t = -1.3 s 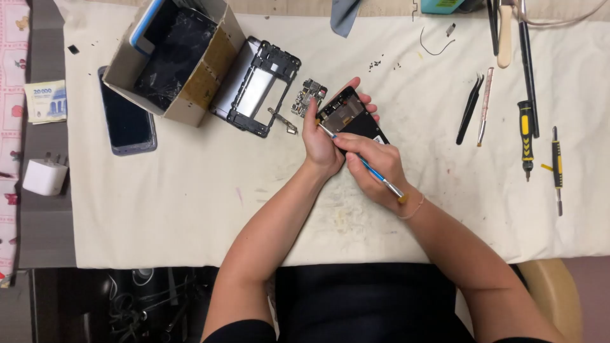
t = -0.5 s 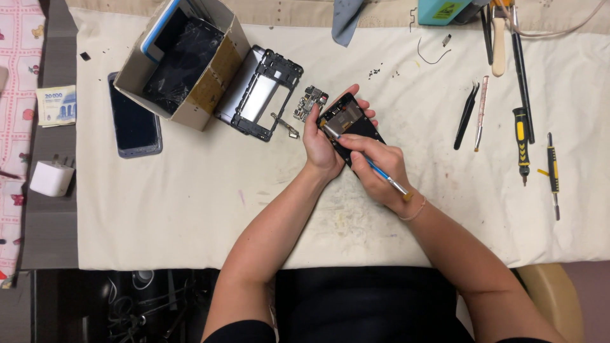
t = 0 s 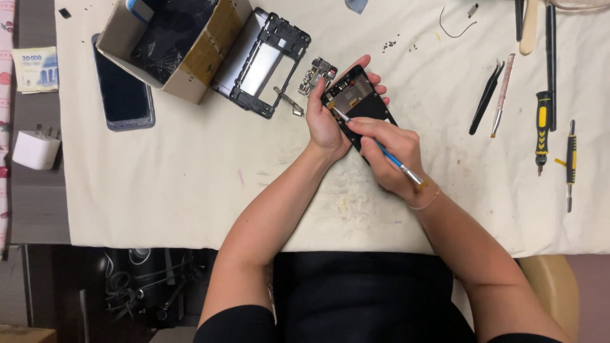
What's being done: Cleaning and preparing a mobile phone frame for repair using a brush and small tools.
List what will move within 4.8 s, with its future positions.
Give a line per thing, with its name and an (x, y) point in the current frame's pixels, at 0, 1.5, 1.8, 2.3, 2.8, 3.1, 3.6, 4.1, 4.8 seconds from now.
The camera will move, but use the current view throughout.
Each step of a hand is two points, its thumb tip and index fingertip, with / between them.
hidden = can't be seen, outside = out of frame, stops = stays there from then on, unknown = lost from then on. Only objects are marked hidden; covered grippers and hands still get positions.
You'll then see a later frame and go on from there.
blue double-ended brush: (384, 152) (394, 146) (389, 149) (395, 140) (392, 138) (395, 138) (410, 135) (399, 145) (413, 128)
right hand: (366, 137)/(352, 126) (381, 130)/(365, 123) (376, 133)/(362, 126) (381, 125)/(368, 115) (379, 121)/(366, 114) (386, 119)/(374, 110) (398, 119)/(381, 111) (386, 130)/(370, 125) (402, 113)/(388, 106)

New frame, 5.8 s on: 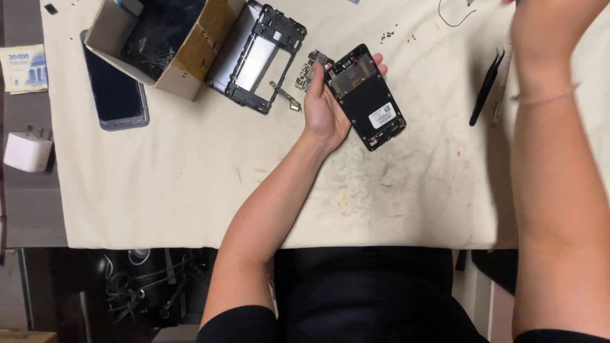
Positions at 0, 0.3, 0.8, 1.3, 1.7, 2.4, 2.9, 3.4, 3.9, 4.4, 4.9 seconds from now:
black phone frame with white label: (365, 97) (359, 99) (355, 99) (353, 92) (356, 98) (358, 99) (360, 99) stops
blue double-ended brush: (425, 82) (429, 71) (409, 85) (393, 110) (413, 106) (430, 103) (402, 144) (435, 122) (422, 145) (397, 131) (446, 104)
left hand: (317, 61)/(370, 56) (317, 67)/(358, 48) (318, 66)/(357, 49) (317, 66)/(357, 49) (319, 66)/(358, 48) (320, 66)/(359, 49) (319, 66)/(357, 48) (318, 67)/(355, 48) (319, 66)/(355, 48) (333, 63)/(373, 51) (332, 63)/(373, 54)

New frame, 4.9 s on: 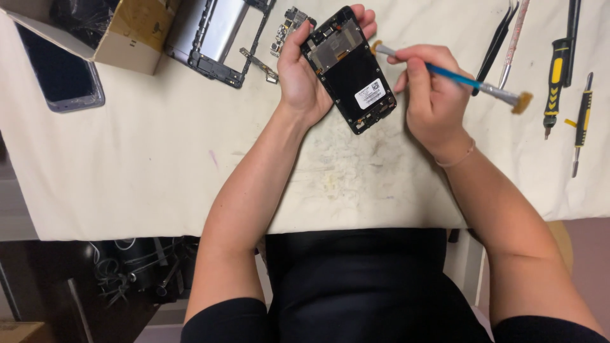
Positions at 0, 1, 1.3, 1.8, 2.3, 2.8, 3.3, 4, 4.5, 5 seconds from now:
black phone frame with white label: (349, 71) (345, 70) (344, 67) (346, 69) (346, 67) (348, 67) (345, 69) (391, 98) (404, 111) (376, 84)
blue double-ended brush: (445, 73) (437, 122) (441, 121) (432, 126) (433, 123) (440, 112) (471, 73) (447, 111) stops
long black-handled brush: (573, 27) (573, 27) (573, 27) (573, 27) (573, 27) (573, 27) (573, 27) (573, 27) (573, 27) outside
left hand: (310, 23)/(359, 10) (298, 29)/(340, 11) (297, 29)/(337, 11) (298, 29)/(337, 11) (297, 28)/(338, 8) (297, 26)/(339, 6) (292, 20)/outside (360, 74)/(391, 34) (359, 68)/(400, 73) (310, 64)/(387, 52)
right hand: (415, 60)/(398, 59) (405, 106)/(396, 107) (405, 111)/(396, 113) (408, 109)/(397, 113) (405, 107)/(394, 108) (411, 104)/(401, 107) (442, 92)/(464, 126) (574, 89)/(584, 79) (575, 77)/(565, 78) (584, 69)/(564, 70)

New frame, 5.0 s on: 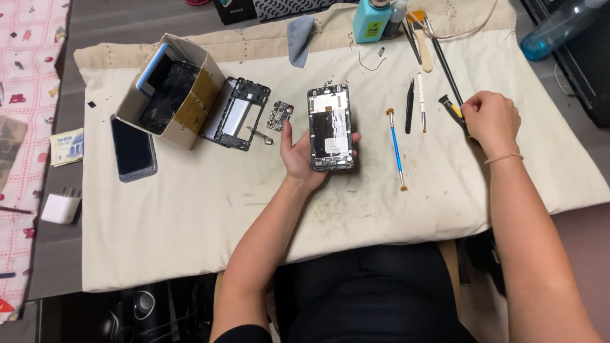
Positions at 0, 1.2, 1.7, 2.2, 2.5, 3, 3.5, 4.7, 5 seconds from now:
black phone frame with white label: (330, 128) (302, 117) (288, 109) (280, 103) (273, 107) (269, 108) (266, 112) stops
long black-handled brush: (444, 65) (420, 137) (373, 96) (381, 107) (384, 128) (380, 149) (354, 162) (351, 163) (349, 166)
left hand: (286, 120)/(333, 110) (258, 122)/(303, 96) (244, 119)/(284, 89) (257, 111)/(271, 84) (252, 115)/(269, 88) (242, 116)/(274, 90) (236, 119)/(274, 86) (234, 124)/(281, 88) (234, 124)/(280, 88)
right hand: (476, 109)/(467, 112) (498, 138)/(481, 133) (382, 102)/(378, 94) (350, 131)/(344, 129) (339, 117)/(330, 109) (347, 131)/(347, 129) (325, 144)/(319, 134) (324, 145)/(317, 140) (319, 151)/(313, 146)

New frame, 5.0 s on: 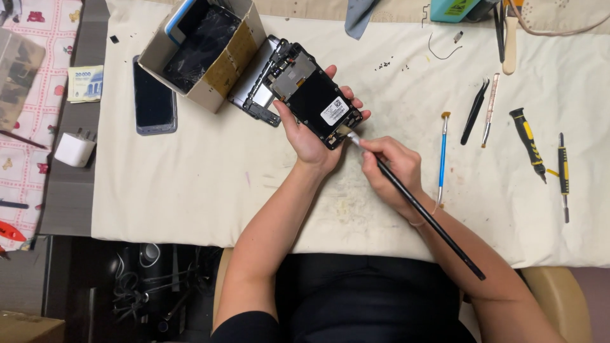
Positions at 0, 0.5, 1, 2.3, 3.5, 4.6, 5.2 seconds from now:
black phone frame with white label: (312, 96) (314, 96) (327, 102) (327, 103) (322, 101) stops
long black-handled brush: (410, 200) (409, 201) (410, 201) (410, 210) (413, 195) (419, 183) (416, 185)
left hand: (272, 103)/(333, 68) (277, 103)/(336, 71) (284, 104)/(349, 77) (287, 108)/(357, 82) (283, 108)/(350, 79) stops
right hand: (364, 153)/(357, 146) (362, 156)/(355, 150) (371, 150)/(365, 143) (360, 166)/(354, 155) (367, 162)/(362, 153) (382, 147)/(378, 140) (380, 150)/(375, 139)

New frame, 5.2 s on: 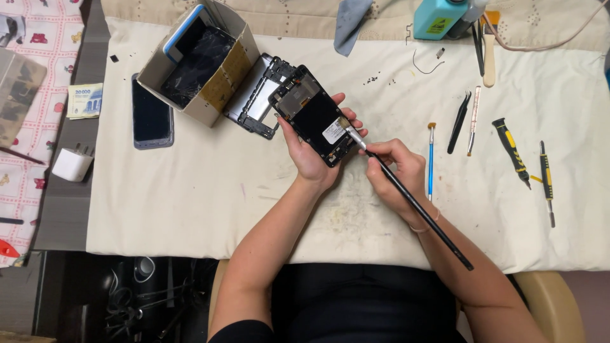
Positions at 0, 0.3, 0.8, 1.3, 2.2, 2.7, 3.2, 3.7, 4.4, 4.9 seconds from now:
long black-handled brush: (405, 192) (402, 194) (396, 200) (395, 205) (401, 214) (379, 216) (381, 207) (382, 204) (391, 190) (387, 194)
right hand: (370, 160)/(365, 149) (367, 160)/(364, 150) (358, 169)/(354, 160) (356, 175)/(350, 167) (356, 179)/(350, 175) (344, 186)/(338, 180) (351, 186)/(341, 170) (352, 181)/(342, 169) (362, 166)/(355, 153) (356, 169)/(351, 155)

